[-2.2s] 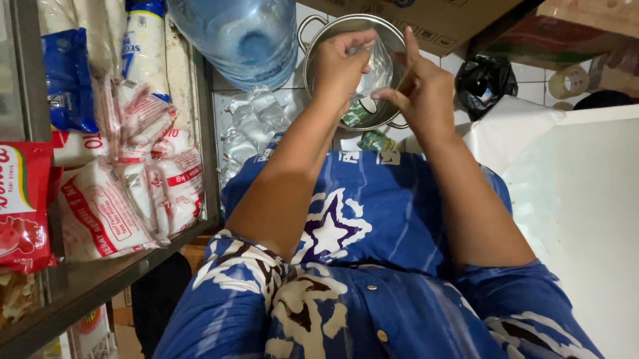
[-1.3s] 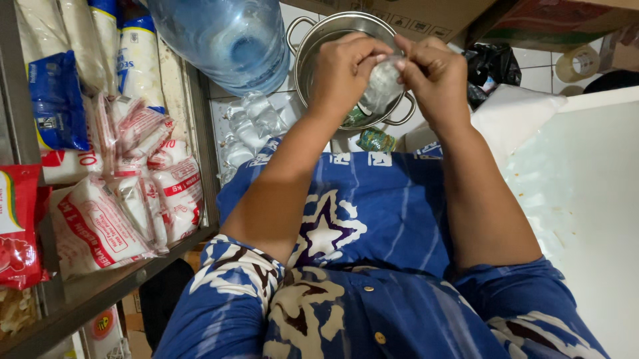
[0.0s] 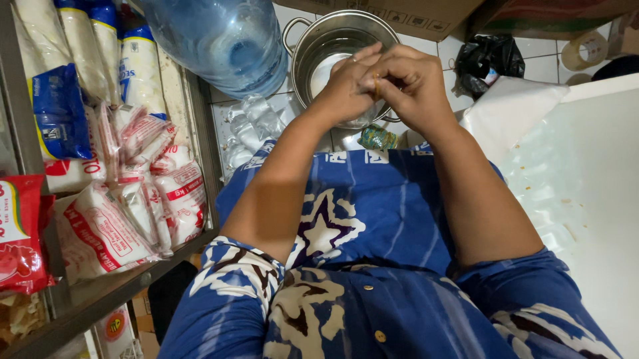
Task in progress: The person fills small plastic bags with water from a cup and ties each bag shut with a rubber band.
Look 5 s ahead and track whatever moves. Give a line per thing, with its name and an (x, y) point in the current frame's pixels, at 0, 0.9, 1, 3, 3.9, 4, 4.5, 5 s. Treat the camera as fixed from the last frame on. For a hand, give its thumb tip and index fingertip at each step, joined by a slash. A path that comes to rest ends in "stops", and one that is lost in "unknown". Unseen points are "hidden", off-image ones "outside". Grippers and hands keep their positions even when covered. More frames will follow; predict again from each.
small clear plastic bag of water: (363, 110) (367, 95) (374, 105) (432, 322) outside outside outside outside
yellow rubber band: (376, 86) hidden hidden hidden hidden hidden (418, 290) hidden
left hand: (381, 91)/(399, 62) (389, 77)/(387, 84) (397, 91)/(399, 95) outside outside outside (413, 340)/(420, 345) outside
right hand: (367, 77)/(363, 82) (385, 80)/(391, 60) (388, 92)/(393, 78) (471, 186)/(475, 176) (435, 344)/(436, 324) (439, 351)/(441, 331) (416, 317)/(426, 300) (440, 221)/(448, 188)

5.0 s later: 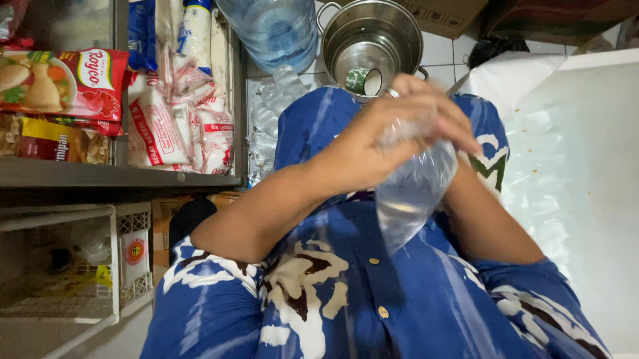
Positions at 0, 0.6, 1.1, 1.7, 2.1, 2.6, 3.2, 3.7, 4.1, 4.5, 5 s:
small clear plastic bag of water: (413, 184) (357, 121) (371, 156) (365, 154) (356, 148) (356, 150) (343, 149) (347, 148) (343, 153) (345, 156) (348, 147)
yellow rubber band: hidden hidden hidden (389, 138) (377, 157) (382, 138) hidden hidden hidden (349, 142) (352, 146)
left hand: (440, 135)/(465, 144) (369, 99)/(386, 113) (387, 157)/(381, 170) (378, 139)/(378, 160) (360, 130)/(359, 159) (364, 132)/(353, 133) (361, 127)/(345, 130) (356, 135)/(351, 134) (351, 142)/(349, 136) (341, 148)/(362, 130) (346, 139)/(350, 137)
right hand: (443, 130)/(451, 96) (388, 165)/(385, 165) (398, 136)/(390, 132) (406, 137)/(400, 144) (396, 166)/(399, 177) (390, 144)/(375, 124) (351, 142)/(346, 134) (361, 132)/(362, 131) (363, 135)/(375, 123) (366, 143)/(382, 132) (367, 147)/(379, 136)

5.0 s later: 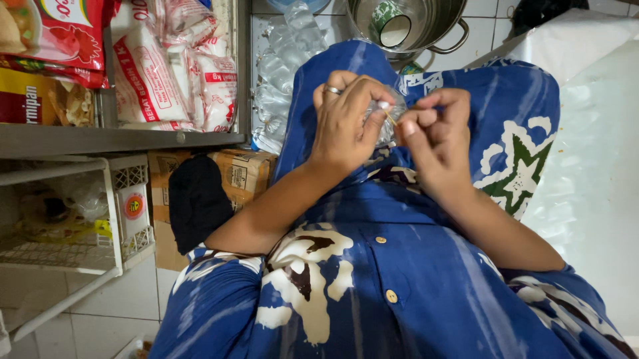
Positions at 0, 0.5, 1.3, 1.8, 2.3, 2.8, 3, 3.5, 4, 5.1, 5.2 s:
small clear plastic bag of water: (384, 120) (382, 130) (373, 125) (381, 125) (381, 128) (375, 131) (388, 123) (386, 122) (387, 129) (381, 128) (384, 125)
yellow rubber band: (390, 119) (408, 119) (387, 126) (389, 118) (406, 108) (389, 127) (392, 117) (388, 120) (408, 123) (400, 123) (401, 122)
left hand: (385, 110)/(389, 107) (393, 126)/(396, 125) (382, 130)/(395, 93) (384, 114)/(390, 111) (388, 122)/(396, 113) (382, 129)/(379, 105) (388, 123)/(400, 97) (385, 112)/(391, 111) (389, 121)/(403, 125) (396, 165)/(397, 96) (400, 172)/(388, 89)
right hand: (409, 122)/(427, 110) (413, 113)/(464, 53) (384, 129)/(437, 63) (408, 120)/(415, 80) (415, 111)/(468, 53) (392, 122)/(450, 55) (395, 124)/(435, 78) (405, 125)/(432, 88) (424, 123)/(447, 68) (401, 124)/(483, 47) (404, 122)/(478, 49)

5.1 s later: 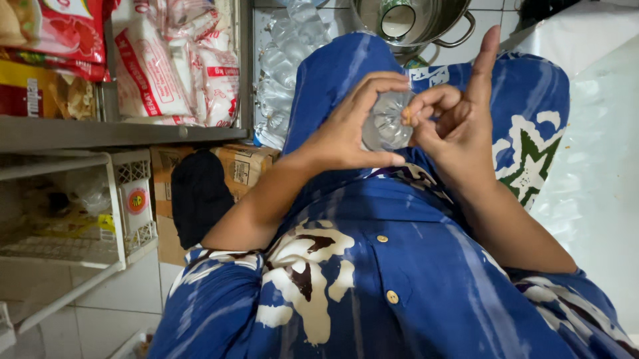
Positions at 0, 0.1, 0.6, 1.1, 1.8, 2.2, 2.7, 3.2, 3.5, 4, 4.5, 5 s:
small clear plastic bag of water: (387, 122) (388, 119) (384, 111) (364, 96) (249, 13) (261, 14) (263, 8) (267, 15) (267, 11) (268, 11) (267, 14) (264, 19)
yellow rubber band: (407, 117) (408, 116) (421, 101) (418, 84) hidden hidden hidden hidden hidden hidden hidden hidden
left hand: (402, 160)/(404, 89) (406, 167)/(395, 82) (407, 144)/(393, 76) (400, 130)/(386, 64) (280, 27)/(236, 7) (279, 29)/(247, 8) (269, 24)/(261, 1) (283, 29)/(266, 8) (281, 26)/(263, 1) (277, 36)/(265, 7) (269, 33)/(270, 3) (268, 34)/(267, 23)
right hand: (408, 118)/(495, 39) (411, 116)/(489, 40) (420, 97)/(458, 32) (417, 82)/(434, 18) (421, 20)/outside (410, 43)/(404, 25) (404, 54)/(400, 41) (401, 51)/(394, 38) (405, 54)/(397, 40) stops

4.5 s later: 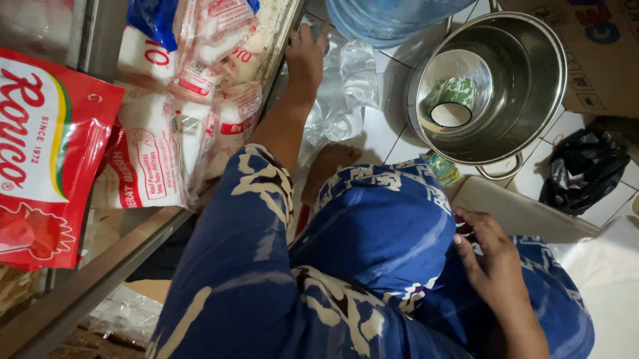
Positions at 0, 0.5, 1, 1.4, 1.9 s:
small clear plastic bag of water: (316, 40) (310, 50) (330, 57) (330, 57) hidden
left hand: (307, 52)/(323, 23) (307, 59)/(311, 48) (358, 127)/(350, 103) (415, 271)/(429, 227) (353, 226)/(363, 212)
right hand: (457, 238)/(455, 212) (457, 238)/(456, 213) (459, 242)/(457, 219) (604, 290)/(614, 254) (591, 295)/(584, 296)

